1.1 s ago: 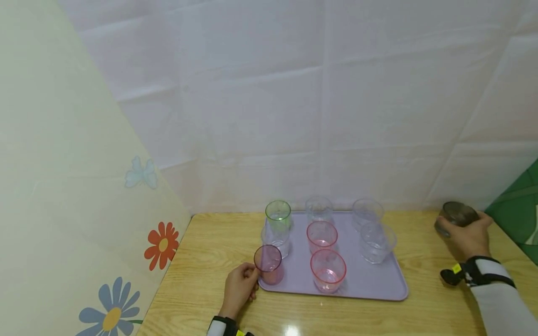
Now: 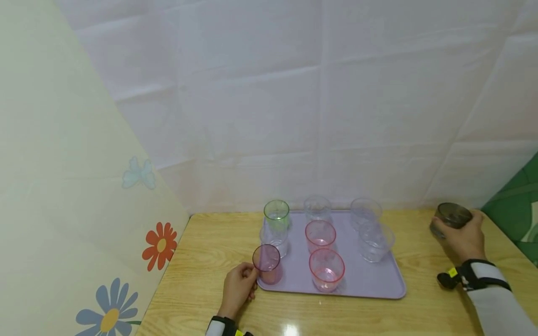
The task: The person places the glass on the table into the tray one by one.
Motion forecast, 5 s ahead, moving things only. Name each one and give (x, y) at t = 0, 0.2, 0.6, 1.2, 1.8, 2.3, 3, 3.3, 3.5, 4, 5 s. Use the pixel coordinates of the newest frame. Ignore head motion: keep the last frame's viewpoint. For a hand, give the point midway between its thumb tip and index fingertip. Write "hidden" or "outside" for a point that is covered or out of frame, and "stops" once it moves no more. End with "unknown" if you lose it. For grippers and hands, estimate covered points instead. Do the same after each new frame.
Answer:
dark smoky gray glass: (450, 220) (449, 220) (445, 221) (437, 220) (432, 221) (430, 222) (433, 229) (434, 232) (433, 233) (433, 238) (432, 247)
right hand: (467, 215) (466, 215) (462, 215) (454, 215) (447, 216) (444, 217) (448, 223) (448, 226) (448, 228) (448, 233) (448, 241)

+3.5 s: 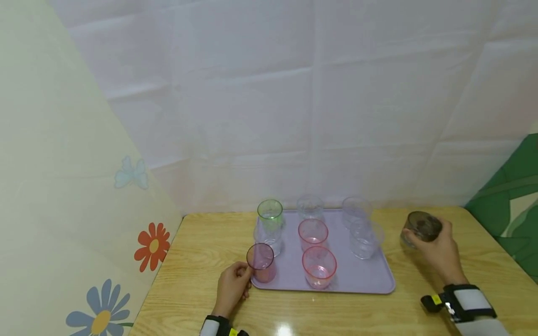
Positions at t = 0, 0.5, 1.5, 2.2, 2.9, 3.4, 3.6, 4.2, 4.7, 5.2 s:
dark smoky gray glass: (420, 230) (421, 234) (419, 243) (413, 249) (410, 251) (402, 252) (399, 254) (390, 259) (384, 264) hidden
right hand: (434, 224) (434, 229) (434, 237) (426, 243) (423, 245) (413, 248) (408, 250) (399, 255) (392, 260) unknown

